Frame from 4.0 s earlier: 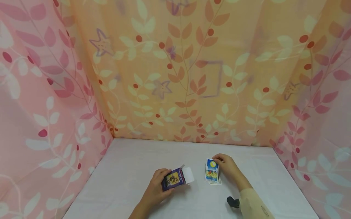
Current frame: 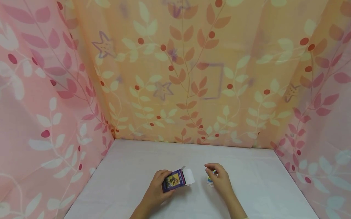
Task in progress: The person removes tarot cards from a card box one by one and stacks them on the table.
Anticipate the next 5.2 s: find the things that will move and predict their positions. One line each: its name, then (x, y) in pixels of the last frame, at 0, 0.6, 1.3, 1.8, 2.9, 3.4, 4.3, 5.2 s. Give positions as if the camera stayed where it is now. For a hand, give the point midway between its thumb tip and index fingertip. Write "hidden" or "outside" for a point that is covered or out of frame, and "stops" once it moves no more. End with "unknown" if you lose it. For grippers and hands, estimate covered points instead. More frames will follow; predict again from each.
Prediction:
right hand: (205, 169) (198, 171) (191, 177) (188, 180) (186, 182) (188, 181) (189, 179) (198, 173)

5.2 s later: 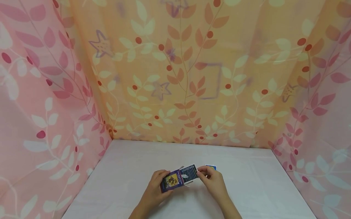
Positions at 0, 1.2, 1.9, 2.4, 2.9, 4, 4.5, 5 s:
dark striped tarot card: (189, 174) (197, 171) (204, 170) (208, 169) (210, 169) (211, 170) stops
right hand: (196, 173) (207, 167) (212, 164) (214, 160) (214, 159) (212, 160) (211, 161) (211, 163)

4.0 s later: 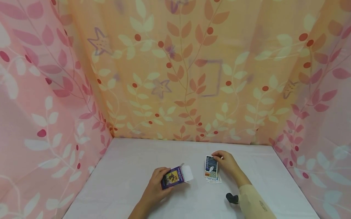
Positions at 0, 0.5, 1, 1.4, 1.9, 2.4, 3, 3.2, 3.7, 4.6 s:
right hand: (213, 157) (212, 159) (212, 160) (212, 160) (211, 161) (211, 160) (210, 161) (209, 162) (206, 163) (196, 169)

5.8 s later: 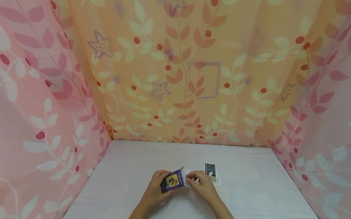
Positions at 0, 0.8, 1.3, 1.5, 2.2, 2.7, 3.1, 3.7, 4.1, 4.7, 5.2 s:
white tarot card with red and blue figures: hidden hidden hidden hidden (184, 177) (185, 177) (186, 177) (186, 176) (188, 175) (189, 174) (191, 174)
right hand: (185, 180) (183, 181) (183, 182) (183, 182) (185, 181) (186, 179) (188, 178) (190, 176) (193, 175) (196, 172) (199, 171)

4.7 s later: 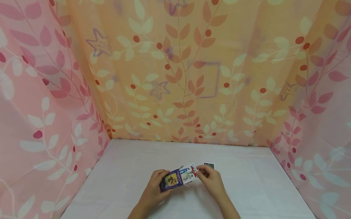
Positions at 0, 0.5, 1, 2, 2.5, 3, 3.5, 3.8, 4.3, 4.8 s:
white tarot card with red and blue figures: (188, 174) (190, 173) (192, 172) (197, 172) (200, 172) (204, 170) (206, 169) stops
right hand: (195, 172) (198, 171) (201, 169) (205, 166) (209, 164) (211, 162) stops

